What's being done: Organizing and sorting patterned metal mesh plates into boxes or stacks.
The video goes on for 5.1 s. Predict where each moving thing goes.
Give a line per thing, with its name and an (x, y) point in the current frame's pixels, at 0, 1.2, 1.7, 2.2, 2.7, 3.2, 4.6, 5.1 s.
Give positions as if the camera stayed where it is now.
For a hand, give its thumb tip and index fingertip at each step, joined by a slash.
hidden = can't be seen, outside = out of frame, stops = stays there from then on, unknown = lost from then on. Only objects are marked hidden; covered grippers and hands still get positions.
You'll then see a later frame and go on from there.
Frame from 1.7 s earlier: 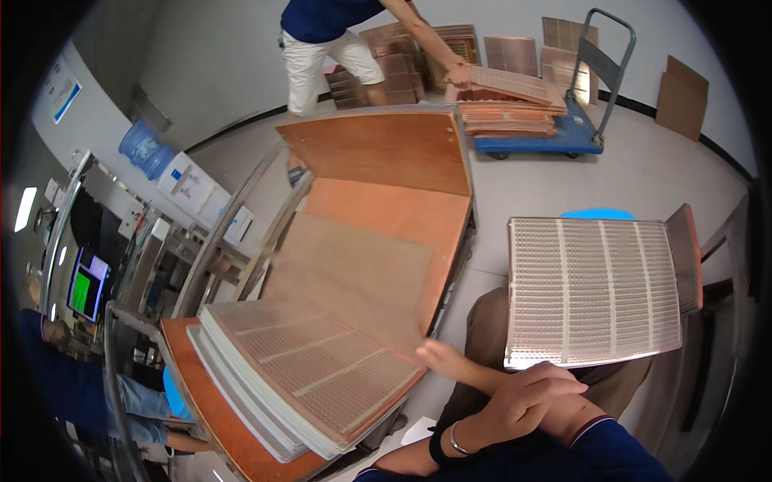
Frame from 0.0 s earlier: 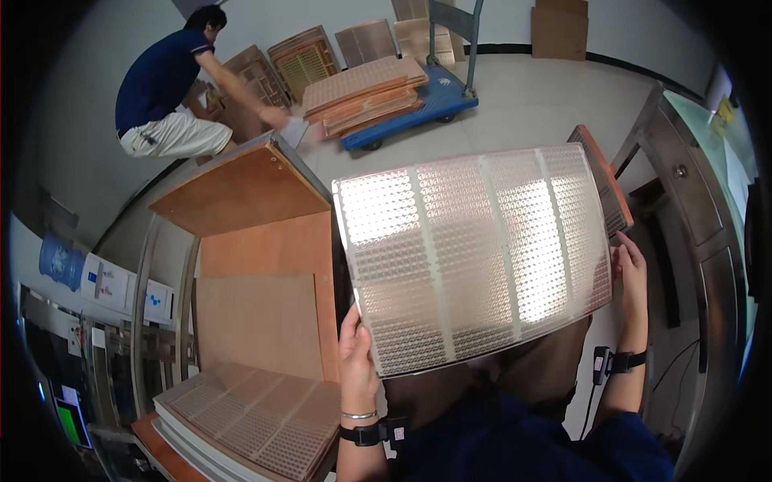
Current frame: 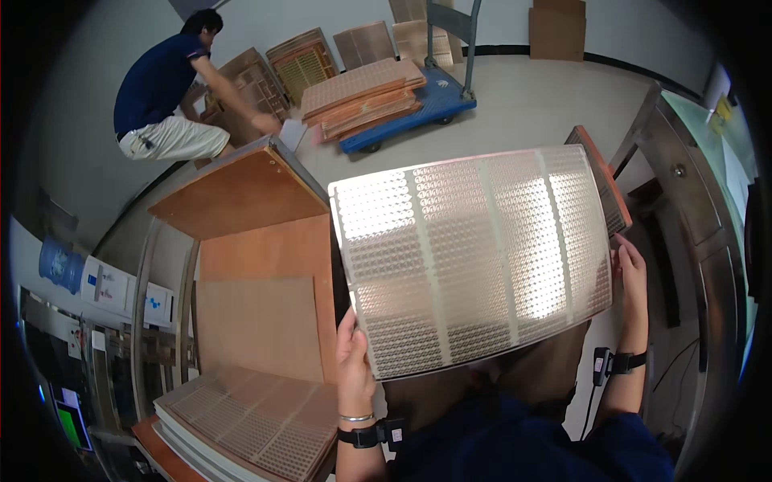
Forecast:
patterned metal mesh plate: (478, 259) (488, 305) (438, 221) (477, 230) (510, 188) (491, 255) (483, 291) (500, 254)
left hand: (360, 330)/(357, 305) (290, 319)/(308, 297) (400, 339)/(414, 311) (401, 343)/(404, 322) (367, 327)/(388, 299) (337, 328)/(341, 313) (326, 337)/(339, 314) (336, 333)/(331, 312)
right hand: (622, 247)/(615, 240) (624, 261)/(615, 244) (553, 292)/(540, 271) (602, 273)/(578, 263) (551, 295)/(540, 268) (642, 268)/(629, 254) (603, 276)/(588, 260) (602, 283)/(590, 261)

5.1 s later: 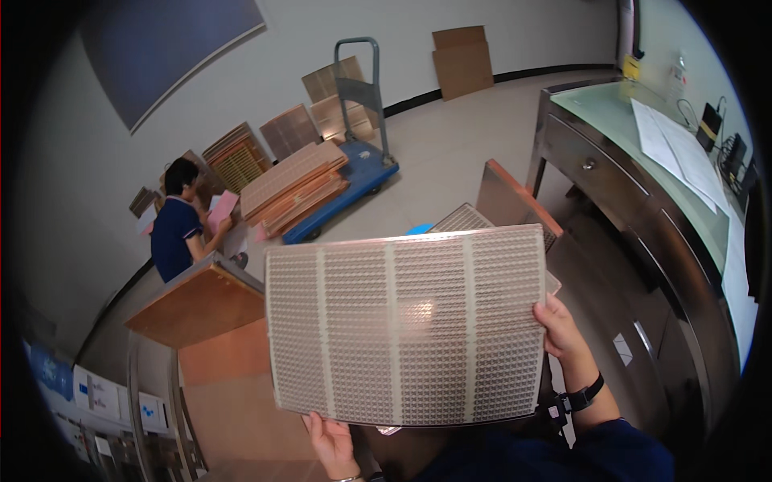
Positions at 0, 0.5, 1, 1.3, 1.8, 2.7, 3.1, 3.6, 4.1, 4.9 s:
patterned metal mesh plate: (401, 328) (365, 348) (217, 418) outside stops
patterned metal mesh plate: (462, 221) (462, 221) (462, 221) (462, 221) (462, 221) (420, 318) (412, 329) (409, 351) (378, 315) (393, 307)
left hand: (312, 414)/(303, 397) (289, 425)/(280, 411) (327, 447)/(324, 436) (385, 435)/(394, 421) (323, 403)/(324, 393) (329, 404)/(314, 384) (294, 411)/(292, 399) (274, 414)/(278, 403) (328, 403)/(343, 375) (350, 404)/(340, 375)
right hand: (538, 305)/(522, 288) (514, 314)/(497, 305) (330, 399)/(334, 399) (322, 470)/(320, 467) (469, 286)/(461, 276) (552, 258)/(541, 255) (556, 260)/(546, 254) (556, 255)/(524, 254) (515, 296)/(496, 294) (552, 278)/(519, 278)

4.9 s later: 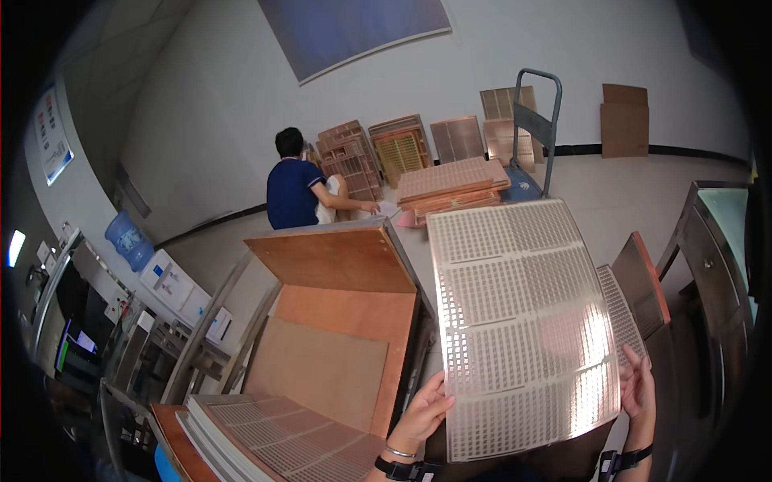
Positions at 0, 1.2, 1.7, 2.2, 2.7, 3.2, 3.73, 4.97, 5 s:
patterned metal mesh plate: (525, 328) (540, 341) (547, 366) (550, 334) (538, 380) (531, 343) (512, 340) (299, 432) (299, 432)
left hand: (452, 395)/(453, 368) (405, 385)/(411, 379) (407, 385)/(412, 378) (361, 379)/(366, 366) (394, 369)/(407, 354) (381, 388)/(406, 366) (373, 386)/(388, 369) (468, 417)/(480, 410) (464, 413)/(475, 408)
right hand: (651, 355)/(626, 346) (668, 359)/(660, 347) (642, 361)/(634, 349) (656, 357)/(657, 346) (658, 353)/(649, 339) (646, 366)/(640, 345) (629, 369)/(619, 347) (418, 444)/(400, 436) (431, 431)/(414, 420)

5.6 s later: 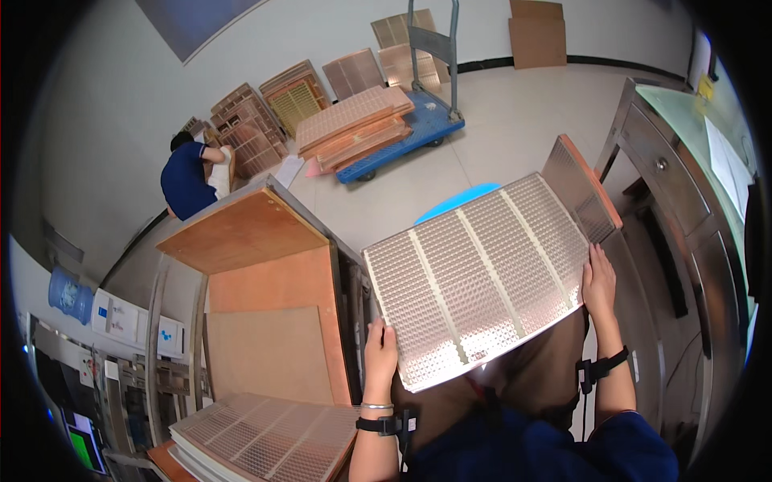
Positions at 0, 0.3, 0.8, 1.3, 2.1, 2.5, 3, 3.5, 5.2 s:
patterned metal mesh plate: (480, 277) (477, 276) (483, 273) (527, 331) (575, 285) (580, 284) (500, 285) (510, 323) (267, 428)
left hand: (390, 329)/(381, 317) (379, 330)/(373, 312) (342, 342)/(340, 322) (315, 347)/(313, 342) (363, 360)/(361, 339) (366, 362)/(356, 338) (330, 357)/(323, 335) (307, 348)/(304, 335) (384, 387)/(382, 383)
right hand: (588, 266)/(593, 247) (586, 269)/(589, 251) (606, 257)/(598, 248) (638, 238)/(632, 235) (643, 259)/(619, 239) (632, 252)/(604, 241) (606, 274)/(594, 264) (625, 259)/(623, 253) (381, 370)/(363, 359)

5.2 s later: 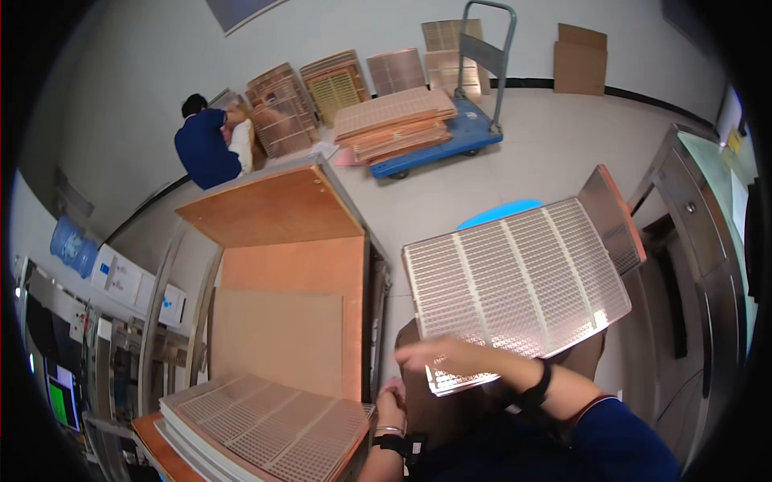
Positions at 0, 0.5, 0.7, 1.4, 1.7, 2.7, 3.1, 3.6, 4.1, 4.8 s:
patterned metal mesh plate: (516, 289) (516, 288) (517, 284) (538, 280) (545, 274) (571, 298) (560, 299) (528, 296) (559, 338) (507, 330)
left hand: (395, 385)/(394, 381) (417, 325)/(416, 312) (411, 324)/(407, 307) (370, 329)/(373, 314) (344, 334)/(350, 318) (395, 346)/(395, 326) (382, 342)/(384, 326) (352, 344)/(357, 327) (337, 341)/(330, 325) (340, 333)/(352, 312)
right hand: (414, 366)/(396, 354) (609, 280)/(615, 264) (607, 280)/(613, 263) (637, 279)/(628, 267) (648, 283)/(642, 271) (666, 292)/(657, 264) (653, 288)/(637, 262) (632, 313)/(622, 282) (655, 280)/(650, 278) (618, 293)/(603, 289)

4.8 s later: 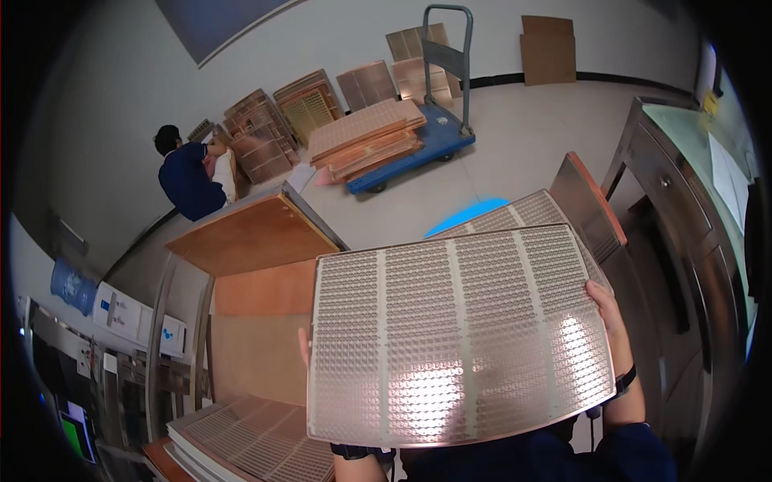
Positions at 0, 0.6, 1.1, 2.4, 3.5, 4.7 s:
patterned metal mesh plate: (461, 337) (280, 318) (260, 431) stops
patterned metal mesh plate: (525, 214) (525, 214) (525, 214) (484, 279) (527, 315) (509, 306)
left hand: (311, 353)/(321, 332) (389, 373)/(387, 364) (379, 371)/(379, 365) (355, 335)/(362, 321) (353, 340)/(349, 317) (374, 360)/(378, 337)
right hand: (591, 283)/(574, 281) (350, 337)/(349, 338) (354, 440)/(330, 437) (612, 258)/(604, 244) (643, 265)/(636, 259) (635, 267)/(623, 248)

